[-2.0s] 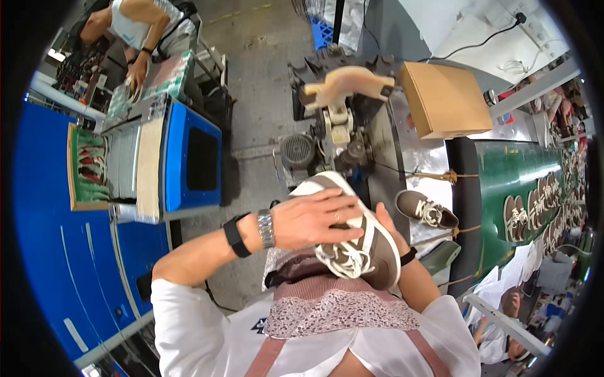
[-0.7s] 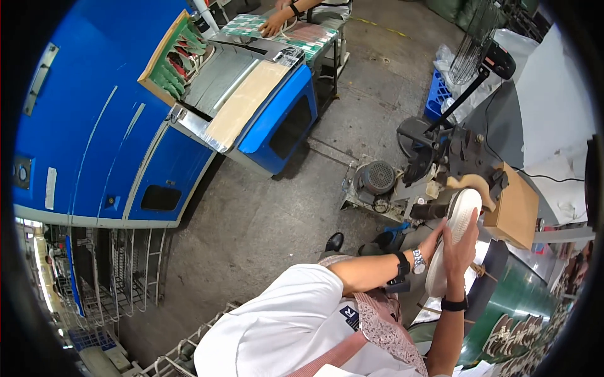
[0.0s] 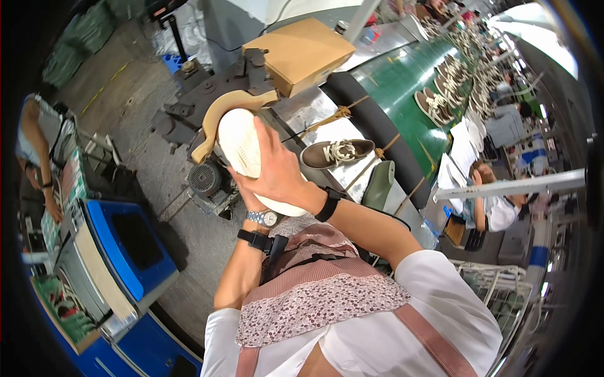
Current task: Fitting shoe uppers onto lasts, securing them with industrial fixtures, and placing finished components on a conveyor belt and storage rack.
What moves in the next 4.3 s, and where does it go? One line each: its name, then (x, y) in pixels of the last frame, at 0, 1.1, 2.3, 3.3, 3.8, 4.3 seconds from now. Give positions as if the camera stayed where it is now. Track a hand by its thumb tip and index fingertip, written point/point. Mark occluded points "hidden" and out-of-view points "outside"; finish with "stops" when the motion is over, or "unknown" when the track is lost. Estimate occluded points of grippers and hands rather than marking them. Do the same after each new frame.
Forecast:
brown sneaker with white laces: (255, 160) (324, 191) (414, 132) stops
brown sneaker with white laces: (337, 153) (340, 153) (426, 126) stops
green plastic shoe last: hidden (403, 170) (378, 209) outside outside outside
green plastic shoe last: (379, 187) (379, 187) (382, 197) outside outside outside
left hand: (228, 168)/(248, 150) (329, 193)/(323, 159) (380, 182)/(377, 177) outside outside outside
right hand: (238, 173)/(262, 117) (390, 180)/(412, 175) (371, 202)/(373, 209) outside outside outside

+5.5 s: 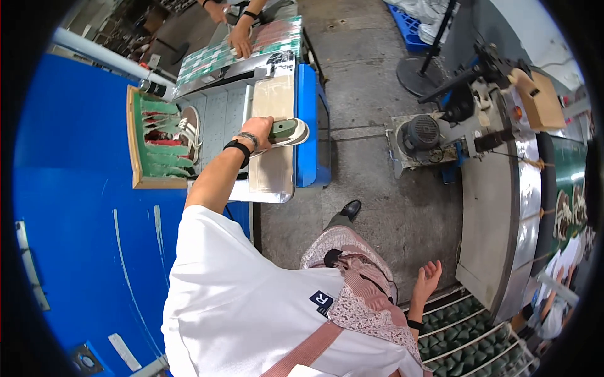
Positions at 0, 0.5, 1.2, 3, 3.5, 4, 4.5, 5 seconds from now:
brown sneaker with white laces: (286, 133) (486, 203) (525, 159) (505, 202) (516, 186) (536, 199) stops
green plastic shoe last: (281, 129) (477, 175) hidden (511, 145) (539, 169) (560, 260) (549, 291) (516, 325)
left hand: (270, 147)/(269, 126) (479, 207)/(479, 188) (510, 146)/(504, 152) (494, 212)/(496, 193) (491, 185)/(497, 173) (526, 196)/(531, 190) (559, 275)/(538, 291) (519, 317)/(510, 320)
right hand: (423, 268)/(439, 259) (491, 204)/(498, 177) (526, 139)/(536, 125) (526, 155)/(509, 156) (537, 198)/(555, 175) (552, 276)/(570, 272) (544, 296)/(559, 296) (514, 316)/(506, 329)

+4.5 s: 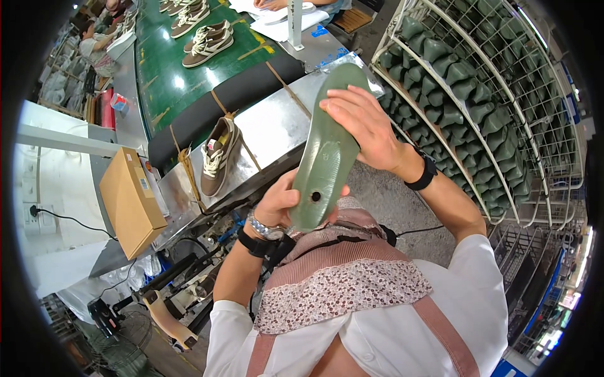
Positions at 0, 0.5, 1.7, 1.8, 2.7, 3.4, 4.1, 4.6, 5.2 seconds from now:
green plastic shoe last: (328, 149) (395, 137) (434, 38) (431, 31) hidden hidden hidden hidden hidden
brown sneaker with white laces: hidden hidden hidden hidden hidden outside outside (215, 304) (211, 292)
left hand: (297, 193)/(336, 167) (384, 164)/(389, 156) (383, 100)/(380, 105) (364, 104)/(363, 110) (322, 186)/(318, 190) outside (305, 353)/(302, 350) (224, 277)/(220, 260) (219, 271)/(207, 247)
right hand: (339, 138)/(326, 109) (388, 196)/(406, 160) (424, 37)/(442, 37) (419, 29)/(436, 26) (401, 32)/(417, 23) (311, 224)/(295, 217) (288, 273)/(275, 260) (204, 284)/(180, 263) (208, 288)/(169, 276)

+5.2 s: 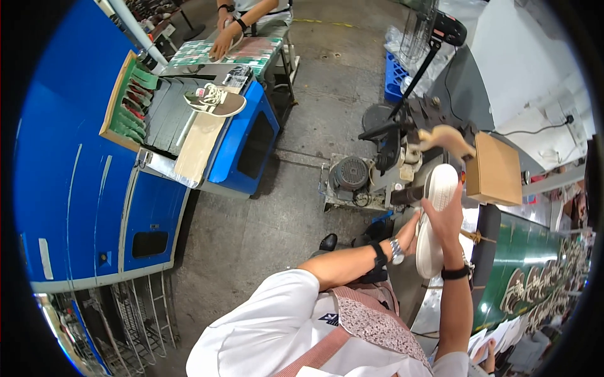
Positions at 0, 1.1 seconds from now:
brown sneaker with white laces: (436, 219) (426, 232)
left hand: (418, 209)/(435, 214) (412, 208)/(422, 213)
right hand: (427, 200)/(461, 181) (417, 220)/(460, 208)

